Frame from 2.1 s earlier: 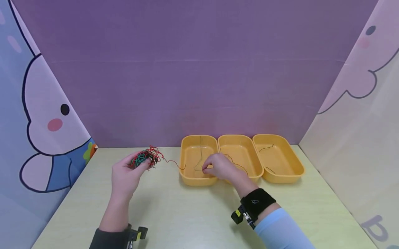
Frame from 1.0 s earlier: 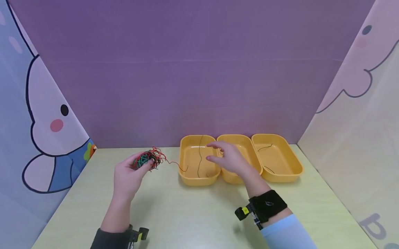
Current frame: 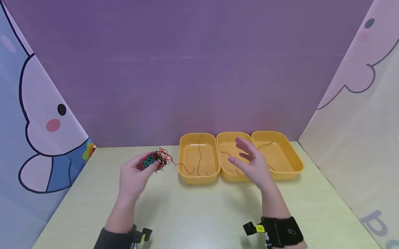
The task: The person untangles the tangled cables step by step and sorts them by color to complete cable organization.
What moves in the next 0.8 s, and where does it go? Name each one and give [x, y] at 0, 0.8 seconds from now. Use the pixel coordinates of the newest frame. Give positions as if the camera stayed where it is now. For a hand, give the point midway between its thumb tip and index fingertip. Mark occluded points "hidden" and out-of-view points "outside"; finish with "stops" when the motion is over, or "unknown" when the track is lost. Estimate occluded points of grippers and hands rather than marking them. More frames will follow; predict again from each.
tangled bundle of multicolored wires: [156, 160] [168, 163]
thin red wire: [183, 165] [196, 169]
left hand: [157, 156] [171, 159]
right hand: [229, 148] [210, 159]

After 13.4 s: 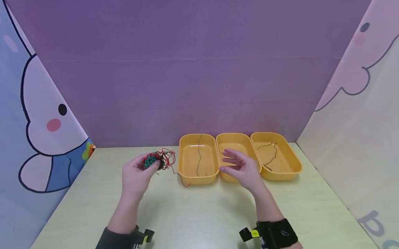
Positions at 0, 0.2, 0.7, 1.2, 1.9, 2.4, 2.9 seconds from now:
tangled bundle of multicolored wires: [158, 160] [160, 160] [164, 162] stops
thin red wire: [181, 176] [182, 177] [186, 178] [187, 179] [187, 178] [190, 174] [194, 170]
left hand: [159, 156] [160, 157] [164, 158] [167, 159] stops
right hand: [219, 158] [211, 160] [191, 170] [183, 175] [186, 177] [191, 173] [198, 170]

